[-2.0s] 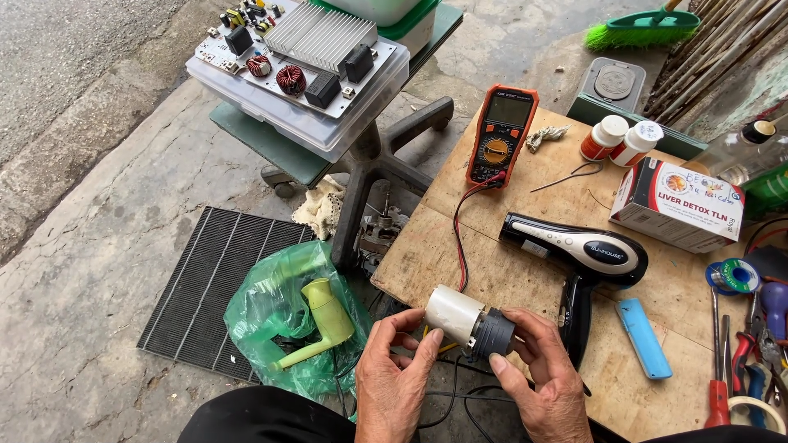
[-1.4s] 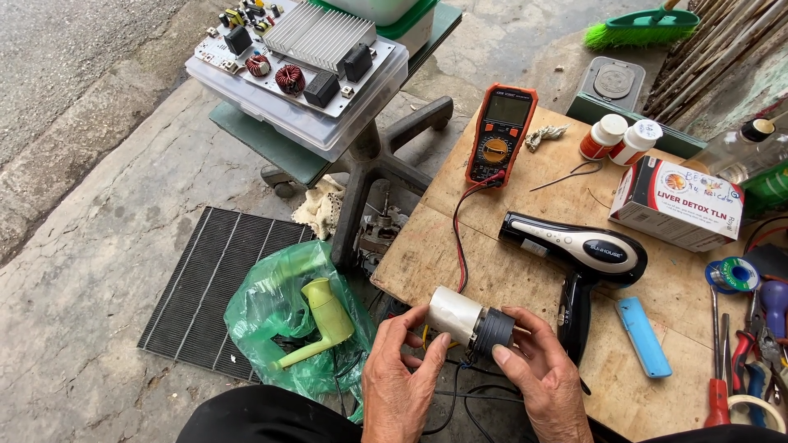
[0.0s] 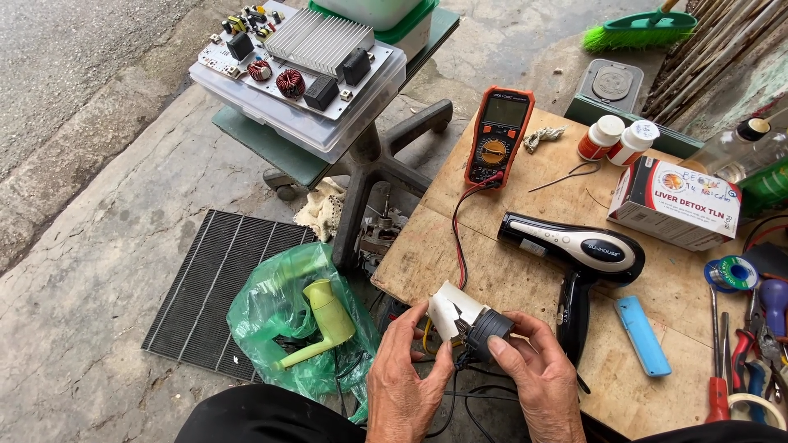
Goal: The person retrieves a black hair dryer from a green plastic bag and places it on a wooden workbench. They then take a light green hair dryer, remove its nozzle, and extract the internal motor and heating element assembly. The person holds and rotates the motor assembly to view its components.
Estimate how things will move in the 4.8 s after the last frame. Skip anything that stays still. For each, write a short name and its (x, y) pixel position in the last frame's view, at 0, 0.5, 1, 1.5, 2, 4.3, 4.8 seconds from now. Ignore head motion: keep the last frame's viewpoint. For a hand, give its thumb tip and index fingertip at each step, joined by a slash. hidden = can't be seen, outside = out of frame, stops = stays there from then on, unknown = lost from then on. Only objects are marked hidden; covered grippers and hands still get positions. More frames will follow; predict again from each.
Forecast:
white insulating sleeve: (453, 309) (450, 313) (450, 316) (446, 318) (431, 322) (394, 170) (424, 147)
left hand: (443, 348)/(426, 301) (445, 349)/(426, 294) (445, 356)/(435, 305) (444, 359)/(431, 301) (431, 342)/(397, 288) (378, 169)/(383, 169) (413, 136)/(398, 145)
right hand: (494, 343)/(502, 317) (492, 346)/(501, 319) (489, 348)/(500, 321) (496, 342)/(501, 320) (520, 325)/(504, 320) unknown

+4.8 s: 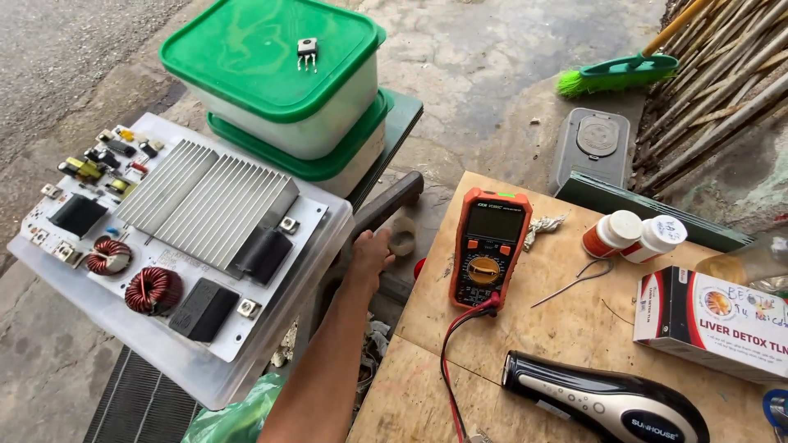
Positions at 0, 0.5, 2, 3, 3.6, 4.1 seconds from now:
left hand: (387, 228)/(370, 232) (423, 416)/(425, 360) outside outside outside outside

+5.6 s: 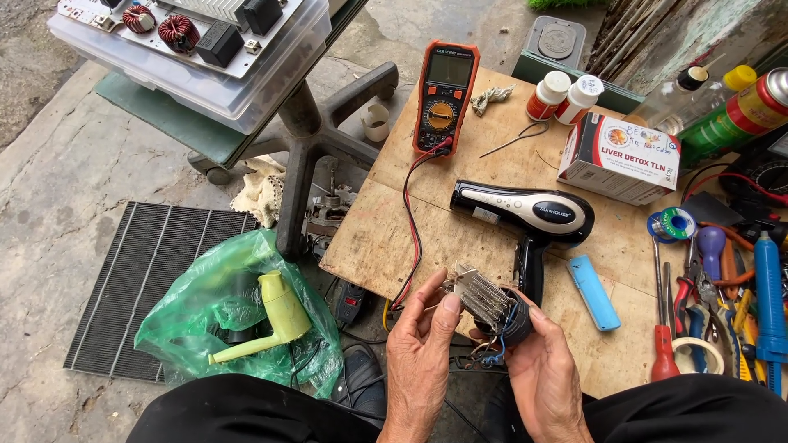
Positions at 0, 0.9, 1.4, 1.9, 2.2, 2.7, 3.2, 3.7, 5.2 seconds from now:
hair dryer motor and heating element assembly: (495, 309) (492, 305) (497, 301) (491, 296) (493, 297) (492, 299) (479, 298) (474, 296) (439, 322)
left hand: (453, 301)/(448, 272) (451, 302)/(441, 267) (457, 315)/(473, 320) (475, 326)/(480, 313) (476, 329)/(483, 317) (472, 327)/(480, 320) (460, 321)/(467, 313) (457, 321)/(462, 310) (393, 296)/(423, 268)
right hand: (534, 311)/(499, 287) (532, 311)/(491, 302) (543, 313)/(512, 287) (534, 315)/(516, 289) (535, 319)/(516, 288) (534, 324)/(515, 286) (516, 334)/(516, 294) (502, 331)/(516, 293) (434, 364)/(481, 316)

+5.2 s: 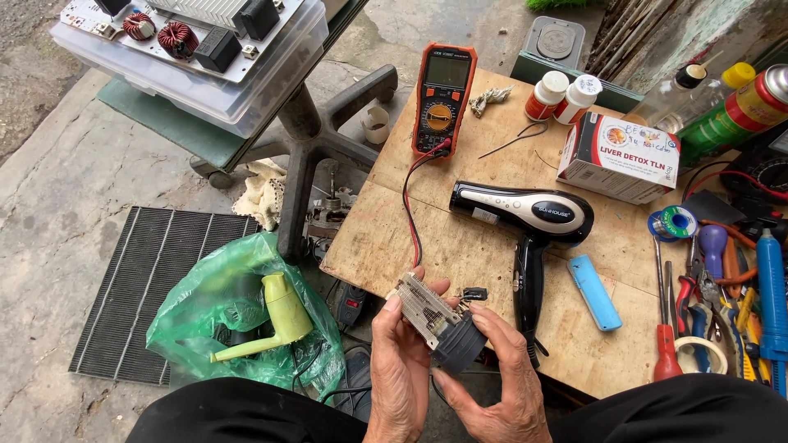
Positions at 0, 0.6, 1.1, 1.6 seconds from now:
left hand: (393, 299)/(423, 270) (390, 291)/(433, 297) (389, 295)/(420, 294) (386, 290)/(404, 289)
right hand: (435, 367)/(481, 318) (427, 365)/(465, 312) (431, 362)/(460, 310) (432, 358)/(461, 300)

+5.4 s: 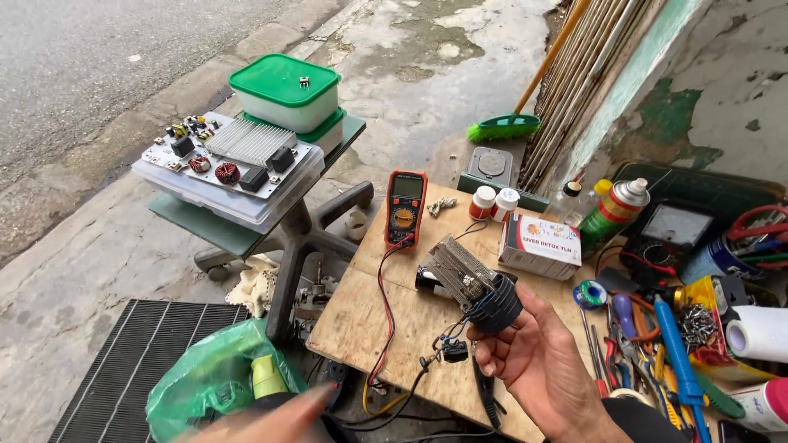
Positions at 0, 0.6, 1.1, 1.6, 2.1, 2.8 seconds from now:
hair dryer motor and heating element assembly: (475, 288) (502, 289) (479, 304) (475, 315) (484, 326) (475, 329)
left hand: (324, 372)/(308, 389) (483, 337)/(474, 310) (459, 351)/(461, 343) (444, 351)/(465, 351) (468, 367)/(478, 372) (457, 366)/(466, 374)
right hand: (523, 287)/(475, 310) (534, 299)/(499, 299) (498, 317)/(452, 311) (485, 322)/(444, 324) (487, 331)/(448, 334) (497, 333)/(453, 332)

